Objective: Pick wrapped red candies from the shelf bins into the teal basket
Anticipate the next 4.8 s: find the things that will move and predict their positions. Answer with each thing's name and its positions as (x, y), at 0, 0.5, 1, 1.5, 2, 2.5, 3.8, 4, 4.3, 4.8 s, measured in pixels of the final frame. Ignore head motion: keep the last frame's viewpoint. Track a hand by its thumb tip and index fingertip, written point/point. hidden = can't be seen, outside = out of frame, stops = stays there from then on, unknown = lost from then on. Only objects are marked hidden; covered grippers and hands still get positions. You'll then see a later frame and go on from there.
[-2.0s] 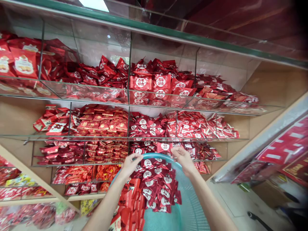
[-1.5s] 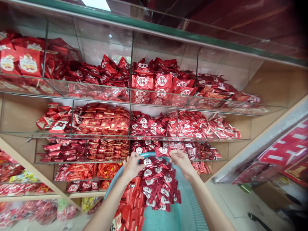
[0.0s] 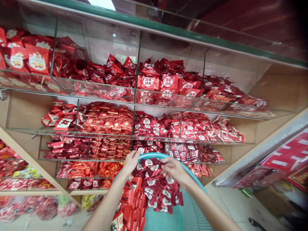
red candy packet with white emblem: hidden hidden hidden (155, 128) (158, 128) (182, 186) (172, 181) stops
right hand: (161, 165)/(163, 162) (167, 168)/(169, 170) (170, 160)/(172, 162) (152, 135)/(156, 129) (157, 131)/(160, 127) (183, 188)/(182, 184) (173, 179)/(173, 177) (170, 166)/(173, 165) (159, 132)/(161, 132) (155, 138)/(156, 133)

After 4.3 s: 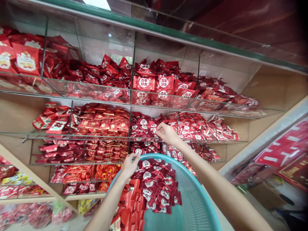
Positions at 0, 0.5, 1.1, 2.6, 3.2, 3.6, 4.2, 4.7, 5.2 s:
red candy packet with white emblem: hidden hidden (152, 125) (152, 126) (168, 151) (180, 174) (174, 169) stops
right hand: (157, 132)/(158, 132) (152, 139)/(153, 134) (151, 134)/(150, 133) (150, 130)/(149, 132) (177, 149)/(177, 152) (184, 171)/(186, 173) (179, 168)/(180, 169) (175, 169)/(180, 167) (169, 147)/(170, 151)

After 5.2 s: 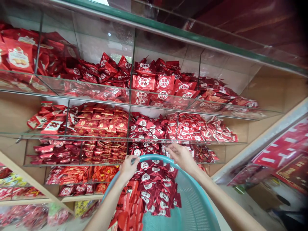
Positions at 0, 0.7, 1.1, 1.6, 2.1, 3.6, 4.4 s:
red candy packet with white emblem: hidden (151, 126) (159, 132) (162, 149) (164, 162) (165, 163) hidden
red candy packet with white emblem: hidden hidden hidden hidden hidden (147, 131) (159, 157)
right hand: (169, 148)/(169, 153) (150, 129)/(148, 129) (164, 133)/(161, 132) (170, 157)/(168, 160) (167, 163)/(166, 159) (141, 130)/(144, 134) (165, 152)/(166, 156)

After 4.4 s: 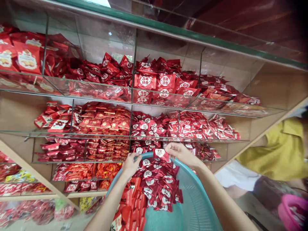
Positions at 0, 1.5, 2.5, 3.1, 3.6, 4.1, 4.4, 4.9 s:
red candy packet with white emblem: (161, 154) (156, 169) (156, 167) (156, 167) hidden hidden hidden hidden
red candy packet with white emblem: (153, 203) (153, 203) (148, 211) (155, 214) (157, 165) stops
right hand: (166, 149)/(168, 153) (154, 173)/(154, 167) (147, 216)/(150, 213) (162, 225)/(165, 224) (161, 160)/(166, 166) (158, 155)/(161, 156) (150, 163)/(150, 156) (147, 143)/(148, 146)

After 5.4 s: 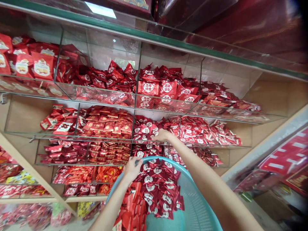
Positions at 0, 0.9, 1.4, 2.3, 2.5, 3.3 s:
red candy packet with white emblem: (155, 133) (158, 132) (152, 168) (158, 170) stops
right hand: (152, 140)/(157, 138) (162, 136)/(167, 140) (154, 171)/(155, 175) (167, 163)/(167, 150) (171, 173)/(169, 162) (176, 194)/(174, 185)

